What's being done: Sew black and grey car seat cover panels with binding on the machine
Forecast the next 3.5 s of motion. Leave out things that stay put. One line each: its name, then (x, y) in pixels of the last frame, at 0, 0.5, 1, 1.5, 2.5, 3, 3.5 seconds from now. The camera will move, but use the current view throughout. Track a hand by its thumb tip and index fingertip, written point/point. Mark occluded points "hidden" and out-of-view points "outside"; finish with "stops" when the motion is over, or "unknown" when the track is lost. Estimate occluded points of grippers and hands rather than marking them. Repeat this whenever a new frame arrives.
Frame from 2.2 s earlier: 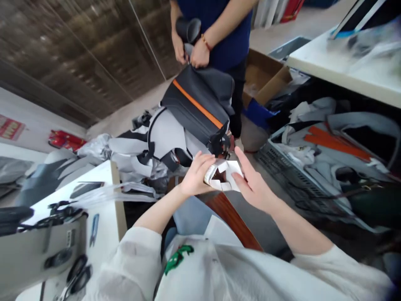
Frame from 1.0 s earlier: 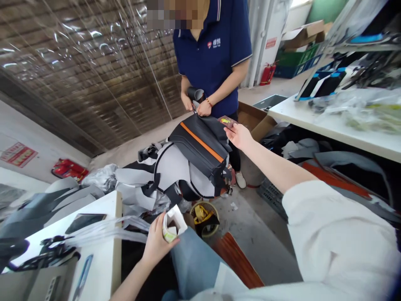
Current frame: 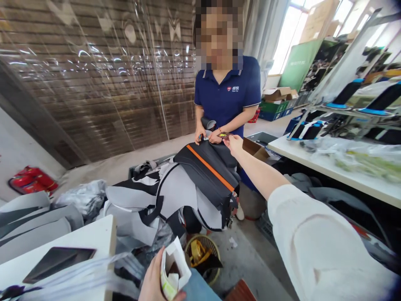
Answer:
small white and green carton: (174, 269) (186, 279) (182, 277) (184, 274) (204, 282) outside outside
single brown snack packet: (204, 157) (164, 192) (203, 147) (214, 145) (224, 140) stops
left hand: (173, 288)/(162, 250) outside/(178, 260) outside/(176, 256) outside/(174, 253) (200, 292)/(187, 260) outside/(208, 277) outside/(214, 283)

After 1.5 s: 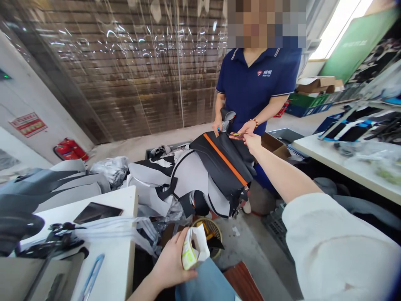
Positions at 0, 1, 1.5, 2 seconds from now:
small white and green carton: (195, 247) (215, 256) (218, 276) (217, 279)
single brown snack packet: (235, 135) (247, 131) stops
left hand: (192, 277)/(187, 228) (209, 263)/(201, 235) (217, 282)/(217, 254) (215, 273)/(221, 259)
right hand: (241, 131)/(240, 134) (265, 266)/(257, 270) (223, 276)/(221, 273) (220, 296)/(208, 283)

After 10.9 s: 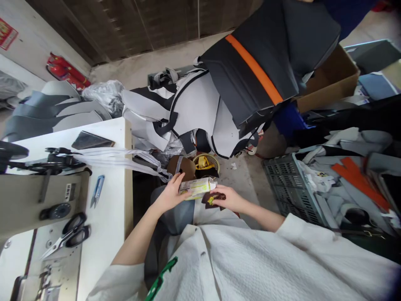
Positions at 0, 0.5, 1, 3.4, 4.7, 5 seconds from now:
bunch of brown snack packets: (214, 199) (213, 173) (183, 177) (176, 180) (97, 171) (87, 166)
left hand: (189, 195)/(185, 175) (188, 187)/(188, 174) (175, 178)/(177, 169) (166, 178)/(173, 168) (102, 182)/(83, 176) (93, 181)/(71, 176)
right hand: (213, 202)/(209, 195) (210, 171)/(208, 167) (187, 172)/(184, 167) (175, 178)/(177, 176) (93, 162)/(102, 150) (83, 160)/(87, 142)

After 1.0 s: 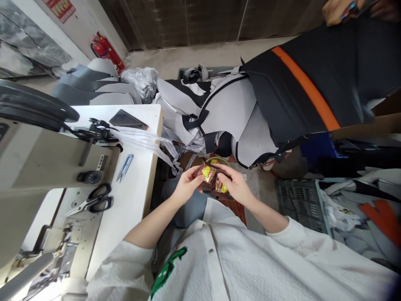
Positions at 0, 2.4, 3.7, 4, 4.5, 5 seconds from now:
bunch of brown snack packets: (212, 177) (205, 178) (133, 151) (126, 144) (127, 155) (124, 172)
left hand: (207, 177)/(206, 168) (200, 174)/(202, 166) (133, 162)/(117, 153) (125, 160)/(109, 150) (129, 161)/(119, 153) (137, 181)/(128, 172)
right hand: (219, 174)/(214, 168) (207, 177)/(206, 175) (132, 142)/(139, 132) (123, 139)/(128, 122) (129, 150)/(121, 138) (120, 164)/(115, 161)

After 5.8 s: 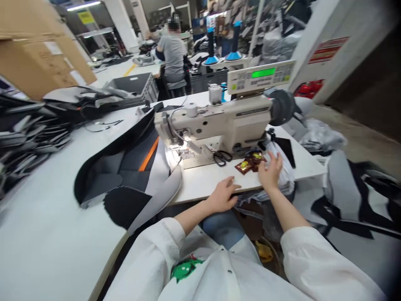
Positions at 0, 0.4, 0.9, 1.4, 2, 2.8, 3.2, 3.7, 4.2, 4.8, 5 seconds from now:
black and grey seat cover with orange stripe: (133, 171) (124, 167) (129, 170) (143, 166) (143, 165) (144, 165) (140, 163) (139, 165) (139, 167) stops
left hand: (235, 198)/(240, 186) (174, 185)/(178, 179) (167, 180)/(171, 177) (165, 178)/(166, 178) (165, 178)/(165, 178) (163, 167)/(169, 168) (161, 159)/(165, 155) (168, 177)/(171, 161) (165, 167)/(171, 159) (165, 157)/(170, 158) (170, 155)/(172, 158)
right hand: (261, 162)/(268, 152) (259, 176)/(258, 168) (196, 183)/(186, 182) (182, 166)/(177, 164) (210, 178)/(201, 178) (187, 169)/(172, 165) (181, 171)/(180, 170) (183, 168)/(180, 162) (182, 168)/(177, 164) unknown

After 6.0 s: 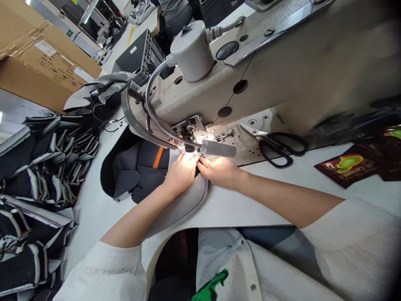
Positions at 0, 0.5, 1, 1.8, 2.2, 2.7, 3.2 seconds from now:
black and grey seat cover with orange stripe: (150, 177) (149, 178) (149, 177) (146, 177) (146, 177) (145, 174) (141, 184)
black-handled scissors: (273, 143) (273, 143) (273, 143) (247, 166) (230, 172) (223, 167) (244, 166)
left hand: (193, 163)/(200, 156) (190, 157)/(199, 155) (195, 166)/(210, 158) (194, 162)/(193, 168) (194, 164)/(197, 169) (192, 163)/(197, 161) (196, 163)/(203, 158)
right hand: (207, 169)/(199, 163) (208, 170)/(199, 161) (230, 163)/(217, 159) (249, 167)/(242, 154) (241, 176)/(226, 168) (232, 168)/(224, 162) (255, 170)/(241, 156)

